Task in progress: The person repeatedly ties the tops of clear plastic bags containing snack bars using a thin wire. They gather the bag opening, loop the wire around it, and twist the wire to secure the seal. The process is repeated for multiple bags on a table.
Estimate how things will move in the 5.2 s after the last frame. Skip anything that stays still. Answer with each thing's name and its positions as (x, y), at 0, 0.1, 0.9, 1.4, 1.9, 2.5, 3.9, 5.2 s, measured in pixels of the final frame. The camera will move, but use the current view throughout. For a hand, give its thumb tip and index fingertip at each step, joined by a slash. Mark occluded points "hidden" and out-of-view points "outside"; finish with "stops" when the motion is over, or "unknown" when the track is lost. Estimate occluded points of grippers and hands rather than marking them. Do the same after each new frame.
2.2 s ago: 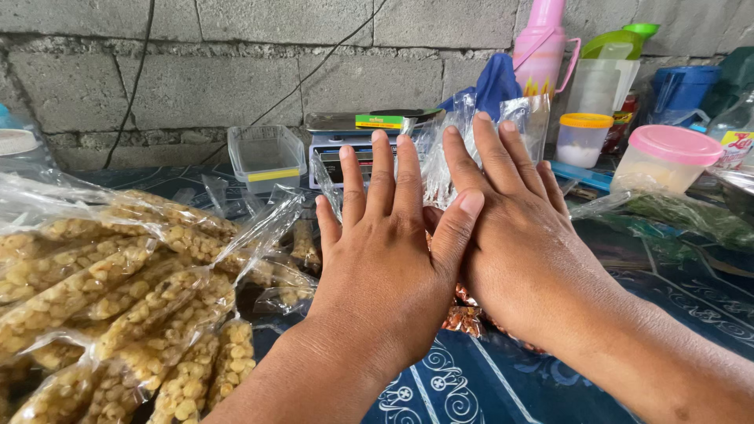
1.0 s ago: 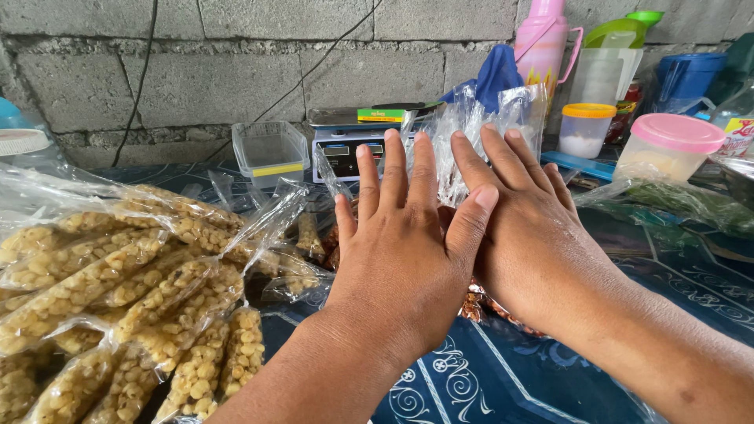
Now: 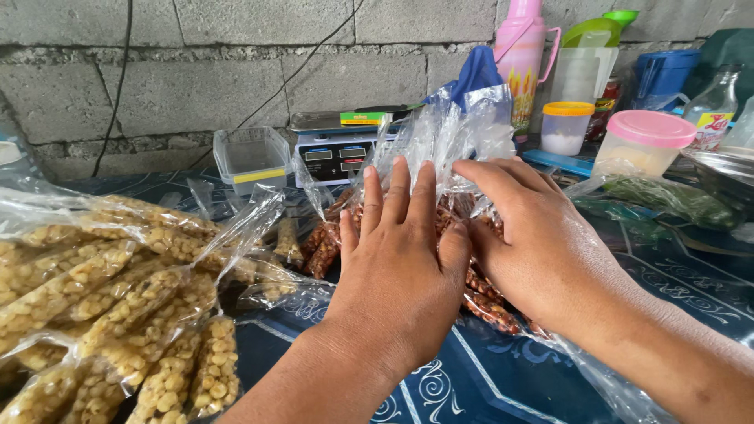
bent wire hanger: hidden hidden (548, 270) (566, 255) (589, 240) (545, 213) (533, 171) (673, 117)
left hand: (456, 230)/(419, 166) (461, 231)/(428, 171) (489, 293)/(483, 291) (499, 236)/(497, 226) (500, 221)/(493, 213) (452, 190)/(485, 173) (430, 165)/(454, 173) outside/(382, 1)
right hand: (473, 226)/(461, 168) (478, 225)/(464, 167) (545, 257)/(535, 261) (576, 217)/(574, 236) (593, 223)/(607, 234) (555, 199)/(555, 200) (532, 183)/(505, 199) (595, 136)/(536, 139)

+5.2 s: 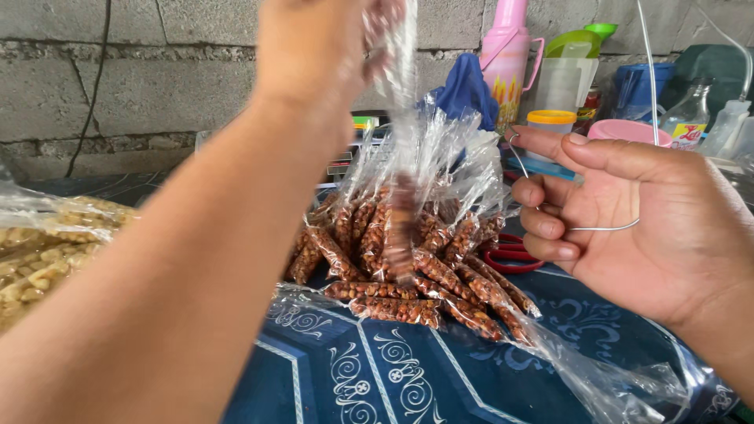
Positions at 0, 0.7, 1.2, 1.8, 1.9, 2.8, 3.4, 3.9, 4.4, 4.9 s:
bent wire hanger: (654, 124) (578, 170) (578, 179) (575, 172) (575, 169) (563, 170) (555, 148) (557, 137) (579, 117) (577, 83)
small bag of red peanuts: (401, 230) (360, 338) (372, 338) (312, 348) (301, 350) (341, 357) (343, 354) (346, 354) (375, 359) (401, 344)
small bag of red peanuts: (332, 253) (332, 253) (332, 253) (332, 253) (332, 253) (340, 250) (371, 251) (373, 251) (378, 252) (370, 253)
left hand: outside/(368, 3) (436, 195)/(440, 195) (443, 193)/(448, 198) (466, 214)/(473, 214) (472, 227)/(475, 228) (306, 162)/(314, 171) (408, 171)/(411, 175) (422, 157)/(420, 161) (444, 134)/(447, 135) (461, 154)/(453, 137)
right hand: (578, 142)/(522, 144) (529, 206)/(472, 214) (535, 228)/(466, 216) (542, 228)/(499, 236) (532, 218)/(499, 234) (515, 213)/(459, 219) (506, 189)/(453, 192) (509, 178)/(449, 186) (528, 157)/(463, 158) (524, 121)/(484, 142)

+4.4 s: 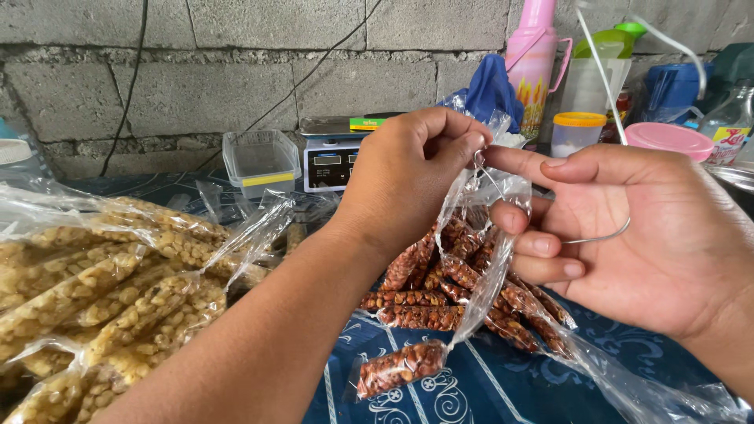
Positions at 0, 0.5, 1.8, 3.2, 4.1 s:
bent wire hanger: (620, 127) (619, 93) (568, 148) (593, 100) (574, 131)
small bag of red peanuts: (401, 367) (427, 353) (444, 364) (442, 362) (442, 376)
small bag of red peanuts: (409, 261) (403, 264) (419, 304) (447, 313) (447, 313)
small bag of red peanuts: (403, 299) (403, 299) (376, 290) (396, 259) (361, 302)
left hand: (475, 143)/(477, 143) (494, 164)/(486, 146) (342, 229)/(321, 234) (423, 104)/(423, 115) (429, 149)/(433, 155)
right hand: (565, 168)/(493, 166) (560, 131)/(515, 151) (512, 193)/(464, 212) (521, 127)/(454, 167) (519, 154)/(463, 210)

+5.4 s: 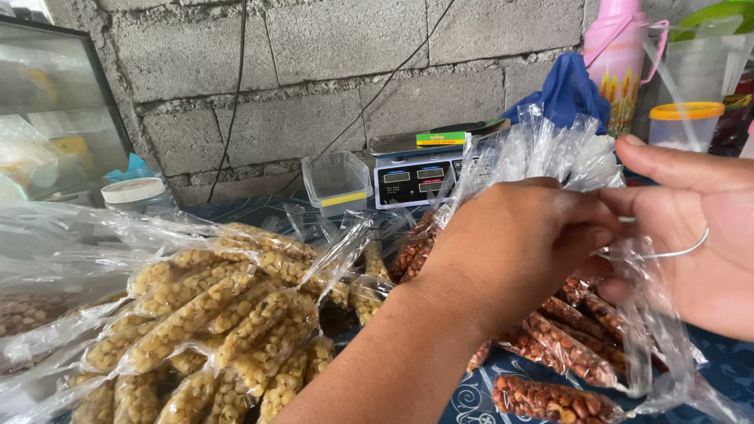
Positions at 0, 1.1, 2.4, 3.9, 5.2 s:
bent wire hanger: (689, 135) (681, 233) (659, 147) (698, 245) (672, 149)
small bag of red peanuts: (554, 400) (522, 420) outside outside outside
small bag of red peanuts: (568, 347) (497, 394) (485, 420) (492, 404) (496, 409)
small bag of red peanuts: (477, 356) (475, 382) (480, 393) (478, 386) (491, 390)
small bag of red peanuts: hidden hidden (507, 345) (549, 336) (571, 354)
small bag of red peanuts: hidden hidden hidden (450, 271) (436, 320)
left hand: (617, 237)/(619, 225) (553, 363)/(513, 326) (476, 199)/(489, 203) (443, 232)/(446, 239) (508, 181)/(512, 177)
right hand: (620, 135)/(554, 208) (674, 138)/(595, 180) (591, 161)/(524, 235) (665, 132)/(567, 195) (624, 150)/(542, 244)

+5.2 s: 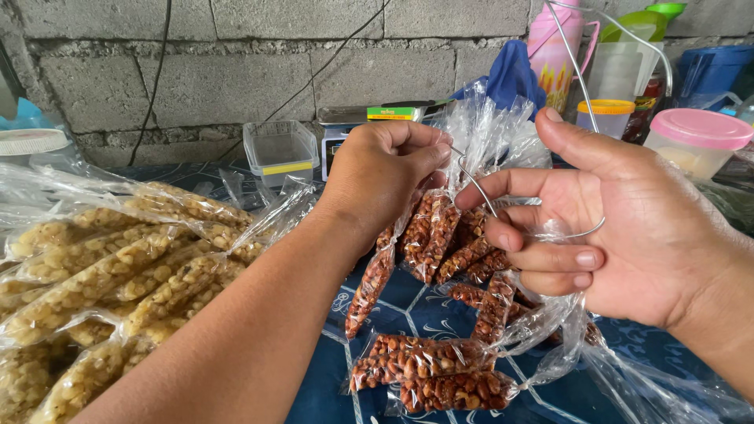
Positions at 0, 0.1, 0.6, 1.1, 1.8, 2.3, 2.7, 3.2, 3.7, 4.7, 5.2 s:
bent wire hanger: (591, 115) (590, 114) (583, 118) (593, 112) (683, 194) outside outside outside (671, 119) (620, 93) (610, 93)
small bag of red peanuts: (457, 392) (454, 393) (452, 394) (458, 393) (465, 383) (522, 421) (533, 412) (530, 412) (533, 412) (534, 411) hidden
small bag of red peanuts: (422, 363) (419, 365) (414, 367) (417, 365) (449, 347) (497, 392) (509, 389) (503, 387) (487, 390) (484, 392) (483, 396)
small bag of red peanuts: (418, 346) (418, 348) (412, 347) (417, 347) (441, 333) (485, 366) (491, 366) (488, 363) (473, 364) (467, 369) (469, 369)
small bag of red peanuts: (492, 309) (492, 310) (494, 313) (505, 324) (519, 333) hidden hidden hidden hidden hidden hidden
small bag of red peanuts: (371, 285) (371, 288) (367, 290) (376, 304) (459, 303) (534, 342) (552, 341) (541, 335) (524, 328) (522, 332) (523, 335)
small bag of red peanuts: hidden hidden hidden hidden hidden hidden hidden hidden (380, 263) (388, 275) (390, 276)
left hand: (447, 148)/(451, 145) (446, 151)/(449, 146) (441, 157)/(444, 154) (473, 162)/(475, 139) (484, 206)/(494, 228) (566, 350)/(597, 333) (575, 349)/(572, 333) (471, 141)/(480, 156) (407, 204)/(405, 210) (467, 133)/(474, 137) (466, 124)/(471, 129)
right hand: (551, 114)/(473, 206) (550, 114)/(472, 207) (548, 116)/(475, 208) (566, 110)/(485, 189) (696, 58)/(558, 129) outside/(650, 129) outside/(634, 109) outside/(614, 102) (627, 106)/(524, 156) (582, 82)/(504, 140) (580, 89)/(496, 150)

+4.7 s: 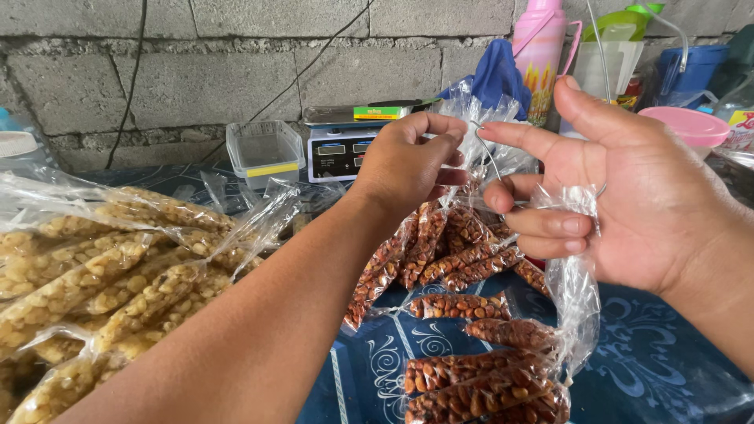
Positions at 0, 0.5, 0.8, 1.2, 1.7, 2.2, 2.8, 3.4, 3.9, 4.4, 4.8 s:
bent wire hanger: (607, 92) (596, 92) (600, 90) (607, 88) (625, 173) (732, 49) (727, 37) (623, 75) (603, 108) (588, 111) (593, 109)
small bag of red peanuts: (524, 412) hidden hidden hidden (519, 395) (533, 366) (550, 369) hidden hidden hidden hidden
small bag of red peanuts: (474, 395) (473, 398) (474, 398) (473, 397) (466, 381) (497, 344) (505, 353) hidden hidden hidden hidden
small bag of red peanuts: (377, 277) (379, 278) (376, 282) (393, 270) (369, 296) (444, 325) (448, 335) (427, 358) (413, 359) stops
small bag of red peanuts: (459, 307) (459, 307) (459, 307) (459, 307) (442, 303) (431, 301) (453, 275) (460, 284) (462, 279) (460, 293) (464, 288)
left hand: (455, 132)/(462, 136) (454, 123)/(459, 128) (454, 121)/(459, 125) (474, 133)/(481, 136) (532, 252)/(502, 200) (423, 304)/(417, 284) (419, 261)/(413, 264) (473, 171)/(473, 158) (425, 105)/(470, 113) (542, 137)/(512, 104) (507, 103)/(499, 98)
right hand: (569, 80)/(492, 139) (567, 87)/(484, 150) (572, 86)/(484, 151) (582, 89)/(495, 158) (631, 82)/(540, 135) (670, 17)/(548, 85) (652, 22)/(536, 93) (552, 67)/(473, 153) (543, 102)/(485, 170) (520, 117)/(463, 132) (519, 110)/(479, 160)

